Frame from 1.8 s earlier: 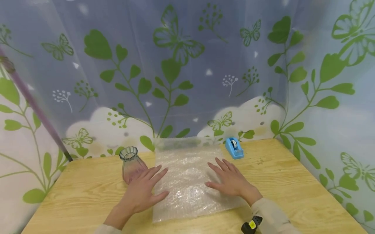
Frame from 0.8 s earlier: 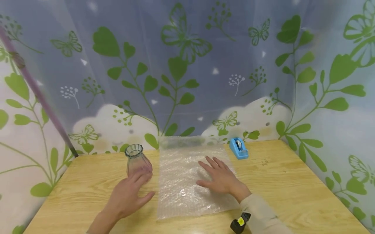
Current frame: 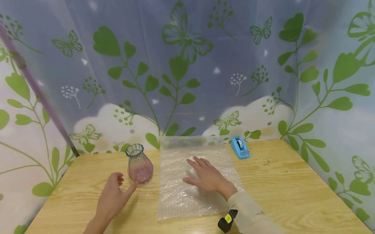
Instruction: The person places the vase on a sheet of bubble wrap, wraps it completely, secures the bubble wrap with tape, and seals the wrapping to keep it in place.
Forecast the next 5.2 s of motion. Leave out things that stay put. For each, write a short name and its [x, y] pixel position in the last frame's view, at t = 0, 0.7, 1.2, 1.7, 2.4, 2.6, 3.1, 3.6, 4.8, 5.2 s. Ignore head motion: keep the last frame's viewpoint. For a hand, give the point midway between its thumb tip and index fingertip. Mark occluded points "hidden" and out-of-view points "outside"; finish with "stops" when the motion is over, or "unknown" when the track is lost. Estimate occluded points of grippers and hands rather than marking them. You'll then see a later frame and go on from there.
purple and blue glass vase: [139, 164] [139, 164] [139, 164] [139, 164] [139, 163] [138, 164] [135, 162] [146, 163] [169, 171] [175, 174]
left hand: [134, 175] [133, 171] [136, 171] [141, 171] [142, 169] [141, 169] [139, 169] [147, 169] [158, 170] [164, 170]

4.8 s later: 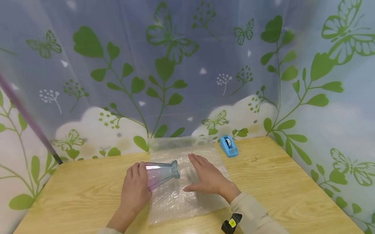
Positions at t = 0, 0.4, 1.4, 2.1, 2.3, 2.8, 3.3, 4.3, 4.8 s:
purple and blue glass vase: [158, 174] [165, 175] [180, 175] [184, 176] [185, 176] [189, 176] [195, 182] [194, 192] [194, 193]
left hand: [147, 173] [153, 173] [170, 173] [174, 174] [174, 176] [178, 175] [185, 182] [185, 193] [185, 194]
right hand: [187, 168] [184, 169] [182, 167] [188, 170] [189, 171] [189, 170] [192, 178] [192, 188] [193, 189]

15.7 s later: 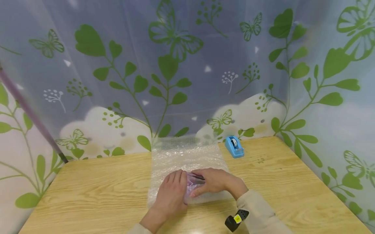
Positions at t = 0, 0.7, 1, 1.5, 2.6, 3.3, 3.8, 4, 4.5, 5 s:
purple and blue glass vase: [193, 184] [194, 185] [194, 185] [192, 183] [192, 185] [194, 193] stops
clear bubble wrap sheet: [190, 170] [190, 170] [188, 170] [187, 169] [189, 171] [190, 178] [189, 181] stops
left hand: [185, 183] [186, 184] [186, 184] [186, 182] [185, 186] [188, 192] [187, 195] stops
right hand: [191, 178] [191, 183] [191, 186] [190, 177] [191, 182] [191, 190] [189, 194] [189, 194] stops

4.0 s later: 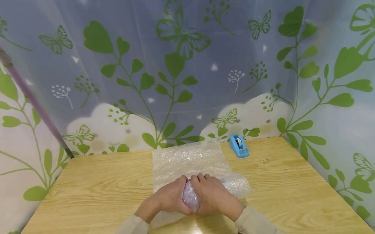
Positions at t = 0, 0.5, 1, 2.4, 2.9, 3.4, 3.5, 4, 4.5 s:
clear bubble wrap sheet: [193, 180] [193, 181] [194, 182] [195, 186] stops
right hand: [192, 193] [195, 192] [195, 194] [197, 201] stops

